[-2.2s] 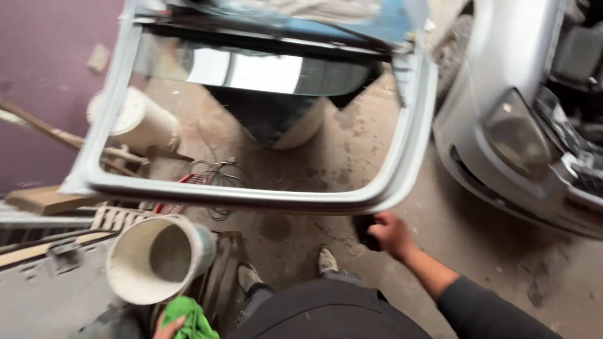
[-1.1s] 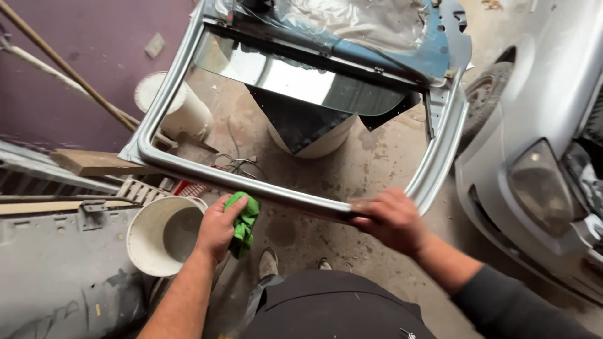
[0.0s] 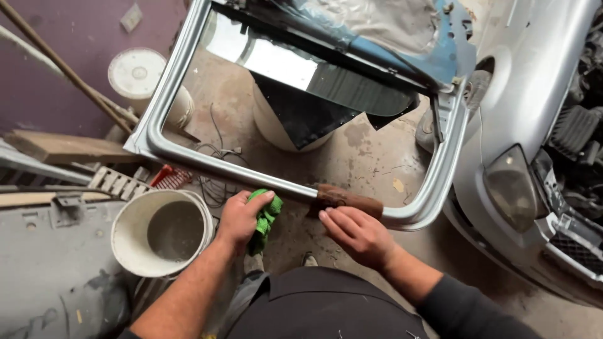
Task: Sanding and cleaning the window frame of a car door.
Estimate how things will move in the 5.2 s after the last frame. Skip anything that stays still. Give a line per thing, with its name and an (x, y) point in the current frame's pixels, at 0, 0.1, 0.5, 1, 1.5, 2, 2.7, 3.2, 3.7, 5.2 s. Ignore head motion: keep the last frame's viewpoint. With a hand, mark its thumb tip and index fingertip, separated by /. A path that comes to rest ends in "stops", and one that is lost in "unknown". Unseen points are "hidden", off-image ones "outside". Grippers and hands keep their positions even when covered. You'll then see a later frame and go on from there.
green cloth: (264, 218) (260, 223) (261, 226) (196, 220) (143, 176) (140, 177) (129, 176) (141, 183) (149, 181) (114, 187)
brown sandpaper sheet: (346, 202) (370, 214) (384, 215) (372, 218) (249, 180) (172, 159) (179, 155) (171, 159) (209, 170) (386, 204)
left hand: (277, 198)/(268, 210) (273, 197)/(265, 209) (260, 199)/(263, 205) (198, 221)/(200, 209) (134, 161)/(144, 160) (132, 158)/(149, 158) (132, 155)/(138, 163) (145, 158)/(148, 164) (139, 160)/(146, 159) (104, 156)/(109, 158)
right hand: (336, 232)/(320, 217) (360, 239)/(343, 221) (375, 236)/(359, 225) (361, 243)/(340, 227) (246, 212)/(228, 196) (183, 200)/(154, 173) (181, 219)/(149, 173) (178, 231)/(157, 172) (222, 240)/(200, 181) (394, 220)/(383, 213)

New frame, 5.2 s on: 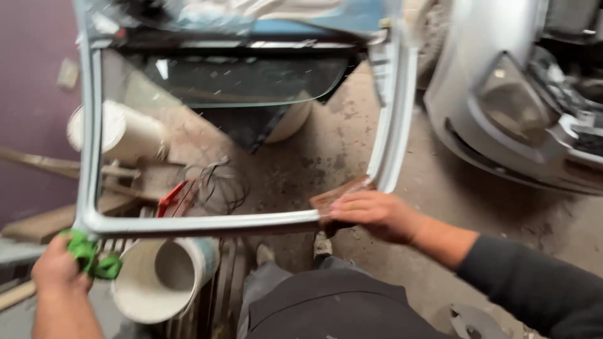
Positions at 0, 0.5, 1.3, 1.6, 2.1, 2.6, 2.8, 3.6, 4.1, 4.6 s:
green cloth: (90, 256) (102, 256) (103, 248) (106, 246) (117, 246) (111, 246) (115, 246) (119, 245) (112, 244) (110, 249)
brown sandpaper sheet: (337, 200) (300, 212) (174, 236) (172, 233) (143, 234) (136, 232) (166, 233) (147, 228) (123, 229) (146, 223)
left hand: (67, 234)/(74, 232) (82, 238)/(90, 232) (98, 231)/(103, 232) (101, 236)/(108, 235) (109, 233)/(115, 234) (105, 231)/(111, 233) (105, 233)/(112, 233) (109, 231)/(115, 232) (103, 232)/(109, 232) (95, 237)/(108, 231)
right hand: (351, 213)/(335, 211) (303, 225)/(290, 218) (164, 230)/(165, 224) (167, 231)/(165, 227) (137, 235)/(139, 228) (134, 233)/(138, 225) (154, 232)/(161, 225) (140, 232)/(148, 223) (130, 235)/(129, 231) (159, 237)/(135, 223)

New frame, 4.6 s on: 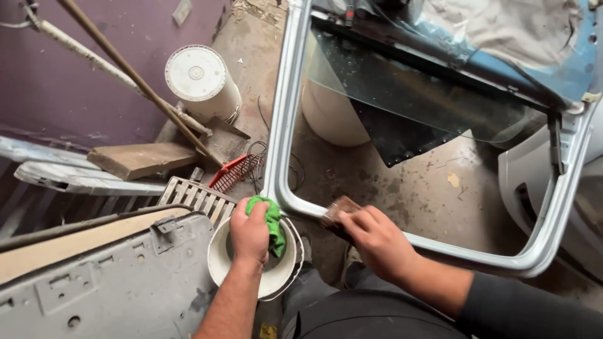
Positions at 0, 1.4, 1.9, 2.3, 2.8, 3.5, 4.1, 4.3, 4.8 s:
green cloth: (269, 222) (261, 224) (247, 220) (224, 213) (224, 215) (284, 195) (308, 204) (283, 202) (334, 225)
brown sandpaper sheet: (340, 215) (387, 221) (463, 250) (538, 268) (574, 263) (553, 256) (542, 248) stops
left hand: (262, 206)/(267, 202) (253, 204)/(256, 201) (238, 198)/(241, 198) (222, 203)/(219, 192) (212, 190)/(210, 190) (295, 202)/(282, 185) (311, 207)/(316, 208) (279, 223)/(296, 216) (343, 247)/(358, 235)
right hand: (346, 232)/(332, 212) (396, 244)/(387, 227) (471, 263)/(465, 249) (524, 275)/(523, 265) (564, 282)/(560, 270) (550, 277)/(548, 261) (542, 267)/(539, 251) stops

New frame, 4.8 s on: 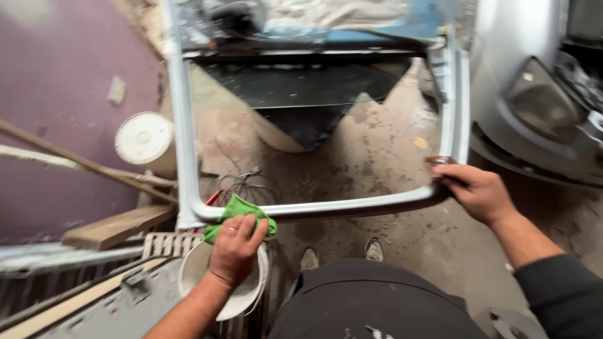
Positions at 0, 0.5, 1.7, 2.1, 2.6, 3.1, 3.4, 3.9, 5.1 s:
green cloth: (241, 217) (397, 202) (471, 188) (485, 164) (463, 132) (410, 177) (312, 196) (244, 202) (423, 95)
brown sandpaper sheet: (440, 169) (541, 205) (553, 228) (553, 224) (532, 225) (514, 214) (507, 221) (480, 273) (527, 255)
left hand: (259, 233)/(265, 218) (416, 213)/(420, 200) (472, 202)/(473, 187) (484, 164)/(476, 159) (474, 147)/(473, 131) (415, 197)/(411, 190) (311, 219)/(316, 203) (253, 217)/(246, 207) (442, 103)/(429, 106)
right hand: (445, 183)/(437, 171) (549, 206)/(549, 195) (564, 226)/(554, 222) (563, 221)/(553, 219) (543, 222)/(538, 219) (526, 212)/(522, 208) (518, 218)/(513, 214) (492, 278)/(489, 269) (542, 260)/(538, 256)

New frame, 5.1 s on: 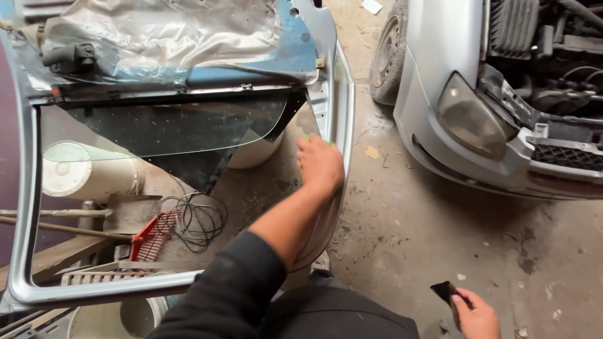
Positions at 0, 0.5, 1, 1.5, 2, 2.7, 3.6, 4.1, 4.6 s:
green cloth: (309, 138) (294, 241) (130, 293) (75, 306) (10, 322) (70, 337) (70, 336) (93, 337) (95, 323)
brown sandpaper sheet: (444, 293) (422, 250) (382, 167) (246, 259) (291, 250) (248, 291) (78, 326) (91, 324) (103, 322)
left hand: (328, 147)/(318, 148) (304, 258)/(296, 234) (138, 308)/(136, 284) unknown
right hand: (456, 301)/(454, 295) (441, 243)/(434, 237) (383, 178)/(385, 166) (249, 263)/(246, 257) (288, 252)/(287, 246) (258, 293)/(239, 283) (86, 320)/(54, 304) outside/(41, 313) outside/(104, 297)

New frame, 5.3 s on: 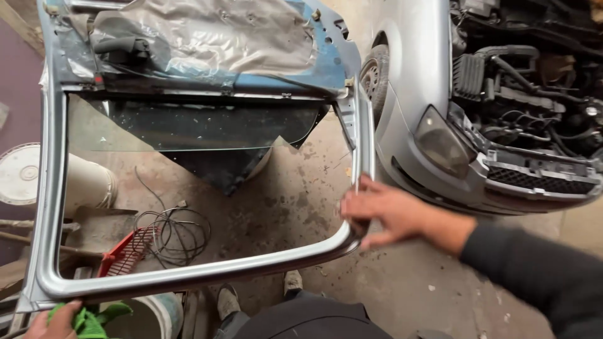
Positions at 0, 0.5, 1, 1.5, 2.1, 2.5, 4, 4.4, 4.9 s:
green cloth: (92, 320) outside (98, 333) (111, 325) (114, 322) (104, 321) (109, 329) (96, 332) outside
brown sandpaper sheet: (356, 209) (363, 167) (334, 226) (246, 258) (118, 304) hidden (276, 249) (342, 209) (350, 157)
left hand: (70, 303)/(69, 306) (50, 309)/(57, 314) (73, 302)/(77, 304) (96, 292)/(97, 289) (104, 293)/(106, 299) (94, 300)/(96, 307) (93, 302)/(96, 307) (79, 306)/(81, 314) (54, 312)/(63, 314)
right hand: (359, 246)/(335, 211) (359, 206)/(352, 180) (339, 276)/(318, 234) (60, 334)/(70, 280) outside/(108, 282) (266, 284)/(245, 252) (272, 268)/(252, 252) (340, 228)/(324, 220) (342, 187)/(345, 178)

